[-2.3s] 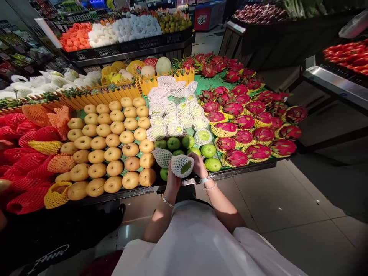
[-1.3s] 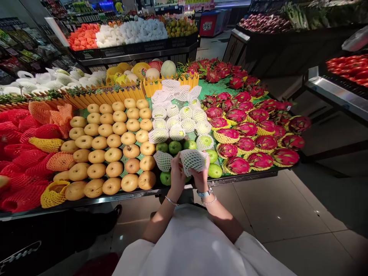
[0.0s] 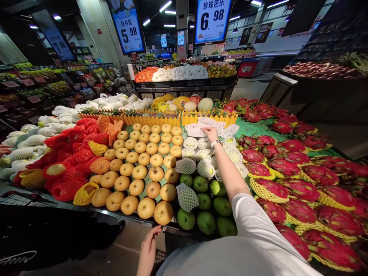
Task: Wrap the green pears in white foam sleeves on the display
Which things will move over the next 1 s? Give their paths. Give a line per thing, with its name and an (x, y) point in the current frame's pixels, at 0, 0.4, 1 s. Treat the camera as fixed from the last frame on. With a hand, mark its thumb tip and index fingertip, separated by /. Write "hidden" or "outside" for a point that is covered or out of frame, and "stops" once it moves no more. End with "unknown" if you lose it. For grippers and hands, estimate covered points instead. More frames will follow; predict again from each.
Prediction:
white foam sleeve: (197, 131) (201, 168) (205, 221)
left hand: (156, 237)/(162, 229) (169, 206)/(169, 195) (190, 215)/(184, 218)
right hand: (201, 127)/(200, 128) (222, 165)/(211, 168) (214, 238)/(220, 240)

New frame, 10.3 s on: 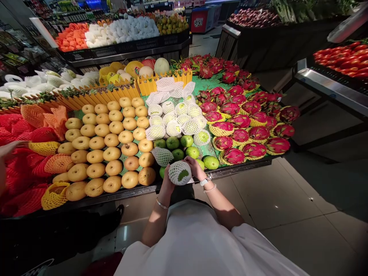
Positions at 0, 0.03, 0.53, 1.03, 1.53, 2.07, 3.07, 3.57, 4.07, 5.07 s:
green pear: (181, 173) (180, 172) (183, 161) (188, 161) (185, 158) (186, 159) (189, 165) (199, 161) (206, 162) (201, 164)
white foam sleeve: (180, 172) (179, 172) (183, 161) (188, 157) (185, 158) (186, 157) (189, 165) (199, 161) (206, 163) (201, 164)
left hand: (169, 163)/(176, 165) (168, 163)/(175, 165) (169, 158)/(176, 159) (189, 168)/(180, 151) (182, 157)/(181, 154) (193, 162)/(184, 152) (187, 174)/(178, 162) (185, 167)/(192, 161) (195, 183)/(203, 179) (202, 176)/(194, 151)

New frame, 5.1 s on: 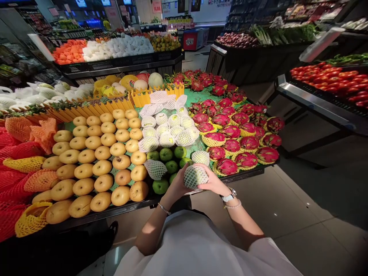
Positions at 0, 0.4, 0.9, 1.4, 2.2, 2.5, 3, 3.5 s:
green pear: (195, 176) (199, 162) stops
white foam sleeve: (195, 176) (199, 162) stops
white foam sleeve: (181, 101) (181, 101) (181, 101) (174, 114) (158, 151) (155, 174) (156, 190) (154, 202)
left hand: (196, 189)/(188, 163) (179, 173)/(178, 165) (166, 188)/(171, 186) (142, 213)/(144, 208) (146, 169)/(144, 159) (156, 180)/(153, 183) (152, 193)/(159, 197) (155, 203)/(158, 209)
right hand: (195, 186)/(194, 165) (197, 150)/(195, 139) (191, 131)/(188, 128) unknown

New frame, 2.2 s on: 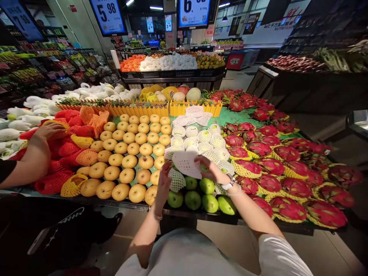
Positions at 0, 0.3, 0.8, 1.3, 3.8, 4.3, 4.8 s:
green pear: (203, 170) (203, 170) (203, 170) (203, 170) (206, 189) (189, 198) (190, 209)
white foam sleeve: (187, 163) (177, 185) (174, 201) (169, 213) (155, 208) (164, 208) (175, 214)
left hand: (170, 177)/(169, 165) (175, 190)/(172, 192) (168, 201)/(173, 209) (168, 213)/(168, 220) (158, 203)/(158, 201) (178, 214)/(177, 209) (184, 220)/(192, 209)
right hand: (199, 173)/(192, 164) (191, 183)/(191, 180) (181, 200)/(179, 196) (175, 215)/(172, 202) (217, 184)/(204, 179) (196, 195)/(191, 184) (188, 222)/(182, 193)

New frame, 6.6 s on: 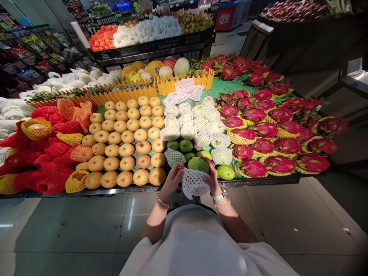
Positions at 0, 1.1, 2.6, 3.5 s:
green pear: (198, 166) (197, 165) (181, 167) (182, 163)
white foam sleeve: (194, 183) (190, 169) (179, 167) (181, 162)
left hand: (183, 169)/(183, 172) (187, 166)/(190, 163) (170, 165)/(179, 164) unknown
right hand: (202, 175)/(200, 157) (200, 159)/(192, 156) (191, 170)/(191, 164) (181, 176)/(184, 161)

